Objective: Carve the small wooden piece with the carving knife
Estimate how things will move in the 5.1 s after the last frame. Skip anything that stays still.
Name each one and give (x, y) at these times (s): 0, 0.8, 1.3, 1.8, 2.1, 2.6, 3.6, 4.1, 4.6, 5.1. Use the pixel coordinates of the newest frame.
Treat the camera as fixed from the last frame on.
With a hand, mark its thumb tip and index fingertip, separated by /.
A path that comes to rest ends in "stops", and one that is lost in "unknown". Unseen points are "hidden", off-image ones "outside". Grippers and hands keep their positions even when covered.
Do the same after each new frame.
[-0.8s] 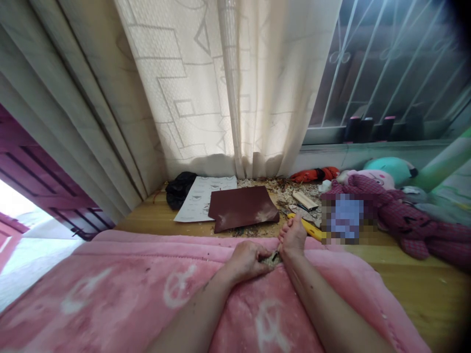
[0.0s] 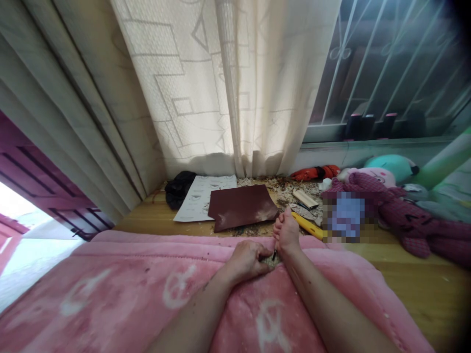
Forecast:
right hand: (290, 206)/(284, 221) (268, 204)/(269, 221) (281, 206)/(279, 220) (262, 205)/(263, 222) (270, 203)/(269, 220) (275, 203)/(273, 219) (291, 202)/(285, 217) (292, 203)/(285, 217) (286, 205)/(282, 220) (282, 206)/(279, 221)

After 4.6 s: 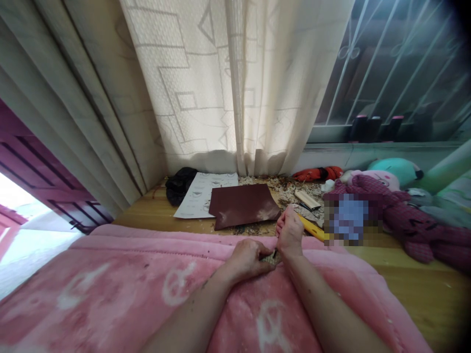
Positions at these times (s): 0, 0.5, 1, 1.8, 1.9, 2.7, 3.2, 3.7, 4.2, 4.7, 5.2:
right hand: (289, 205)/(285, 220) (285, 205)/(282, 220) (292, 209)/(288, 222) (288, 209)/(282, 223) (289, 209)/(282, 222) (299, 209)/(290, 222) (302, 208)/(292, 222) (301, 208)/(291, 222) (294, 209)/(287, 222) unknown

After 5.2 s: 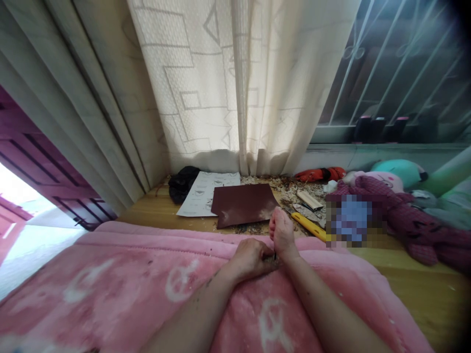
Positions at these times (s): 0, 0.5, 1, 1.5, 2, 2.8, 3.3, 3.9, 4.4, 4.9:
right hand: (277, 207)/(275, 222) (272, 207)/(272, 222) (281, 204)/(279, 221) (290, 205)/(285, 221) (275, 207)/(275, 222) (275, 203)/(277, 218) (269, 207)/(270, 222) (277, 213)/(278, 229) (294, 204)/(289, 219) (293, 204)/(289, 218)

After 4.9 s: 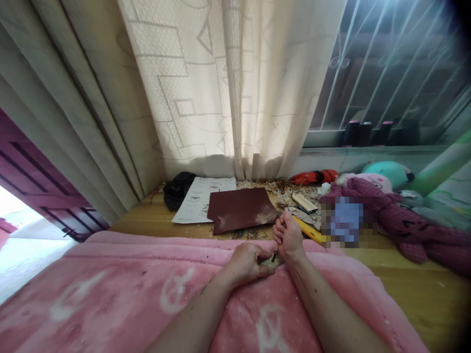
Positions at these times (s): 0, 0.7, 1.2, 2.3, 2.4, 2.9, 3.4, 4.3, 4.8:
right hand: (288, 208)/(284, 223) (284, 208)/(282, 223) (271, 209)/(272, 224) (267, 209)/(269, 224) (271, 207)/(273, 223) (268, 209)/(271, 224) (283, 205)/(282, 220) (281, 205)/(282, 220) (274, 207)/(275, 222)

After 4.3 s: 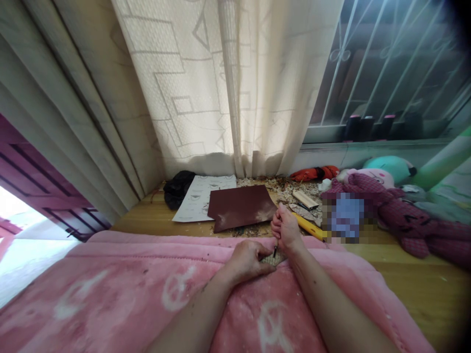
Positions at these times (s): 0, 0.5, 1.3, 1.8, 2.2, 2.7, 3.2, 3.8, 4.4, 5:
right hand: (281, 202)/(282, 217) (274, 204)/(275, 219) (274, 208)/(272, 226) (283, 206)/(279, 222) unknown

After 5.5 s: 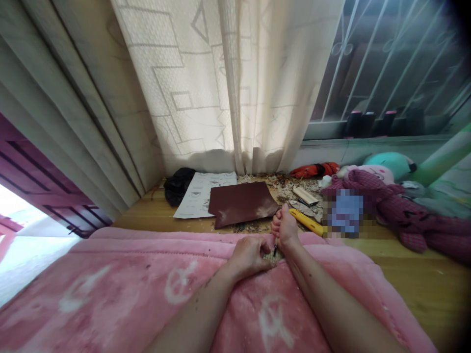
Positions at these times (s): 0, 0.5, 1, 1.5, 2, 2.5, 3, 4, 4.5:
right hand: (288, 202)/(282, 217) (282, 203)/(279, 218) (286, 201)/(284, 217) (294, 203)/(290, 216) (296, 203)/(288, 216) (298, 205)/(290, 217) (300, 205)/(290, 217) (293, 203)/(286, 216) unknown

